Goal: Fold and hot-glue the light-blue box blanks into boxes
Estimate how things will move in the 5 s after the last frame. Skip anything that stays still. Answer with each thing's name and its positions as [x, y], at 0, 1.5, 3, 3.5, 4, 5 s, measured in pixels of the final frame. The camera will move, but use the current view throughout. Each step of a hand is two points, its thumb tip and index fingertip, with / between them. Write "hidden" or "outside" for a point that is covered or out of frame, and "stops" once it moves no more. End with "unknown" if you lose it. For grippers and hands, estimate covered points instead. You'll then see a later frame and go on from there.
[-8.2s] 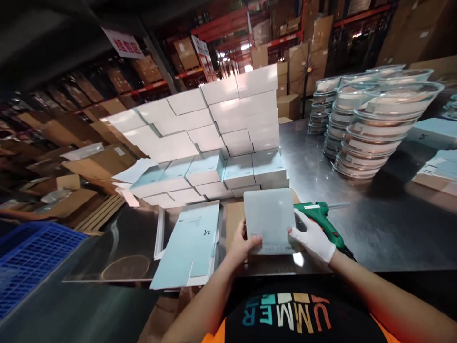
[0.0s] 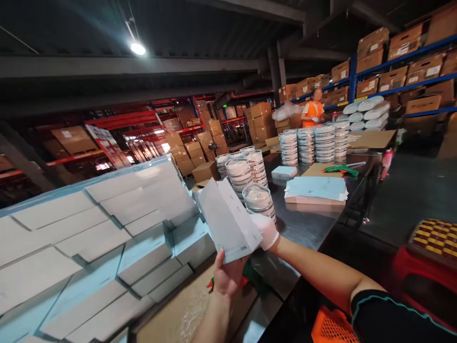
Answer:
green hot glue gun: [253, 276] [253, 276] [223, 288] [227, 276] [231, 267] [207, 266]
light-blue cardboard box: [228, 221] [180, 327] [186, 319] [192, 316] [191, 308] [185, 313]
left hand: [222, 244]/[230, 237] outside/[157, 336] [177, 324]/[167, 310] [183, 327]/[170, 315] [173, 323]/[166, 307] [178, 340]/[181, 312]
right hand: [245, 223]/[243, 223] [202, 270]/[196, 262] [217, 307]/[221, 302] unknown

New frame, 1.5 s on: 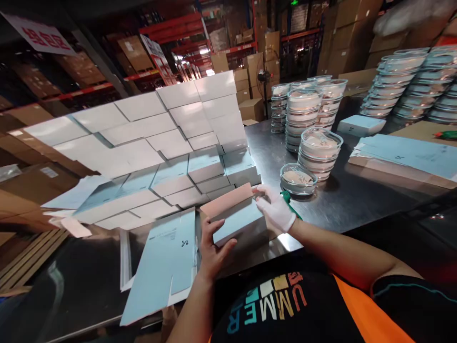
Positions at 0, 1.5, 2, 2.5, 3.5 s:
green hot glue gun: [288, 201] [287, 216] [285, 210] [284, 204] [268, 195]
light-blue cardboard box: [238, 227] [247, 225] [250, 225] [249, 220] [246, 221]
left hand: [234, 238]/[222, 224] [242, 225]/[231, 213] [245, 229]/[233, 217] [238, 223]/[229, 210] [242, 235]/[244, 219]
right hand: [257, 197]/[251, 189] [272, 228]/[275, 226] unknown

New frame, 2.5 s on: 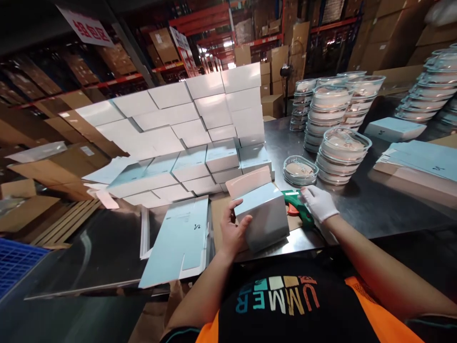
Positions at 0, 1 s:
green hot glue gun: [298, 204] [283, 192]
left hand: [251, 215]/[242, 202] [254, 226]/[256, 212]
right hand: [294, 185]/[293, 190] [276, 218]/[270, 215]

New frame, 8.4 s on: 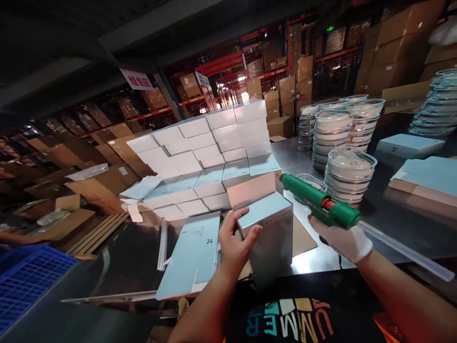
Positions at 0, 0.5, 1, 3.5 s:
green hot glue gun: hidden [314, 203] [318, 243] [318, 243]
light-blue cardboard box: [267, 234] [267, 238] [279, 239] [266, 243]
round lidded glass bowl: [308, 184] [308, 184] [308, 184] [268, 235]
left hand: [259, 224]/[249, 211] [249, 220]/[243, 210] unknown

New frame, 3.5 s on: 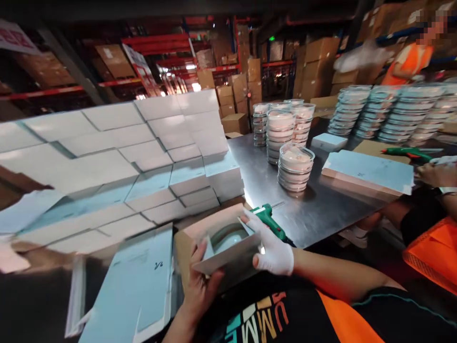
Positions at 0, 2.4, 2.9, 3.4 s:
green hot glue gun: [266, 218] [281, 203] [280, 209] [278, 207]
light-blue cardboard box: [227, 250] [238, 237] [239, 237] [239, 230]
right hand: [252, 264]/[238, 220] [277, 205]/[273, 210] [283, 198]/[282, 211] [241, 211]/[239, 199]

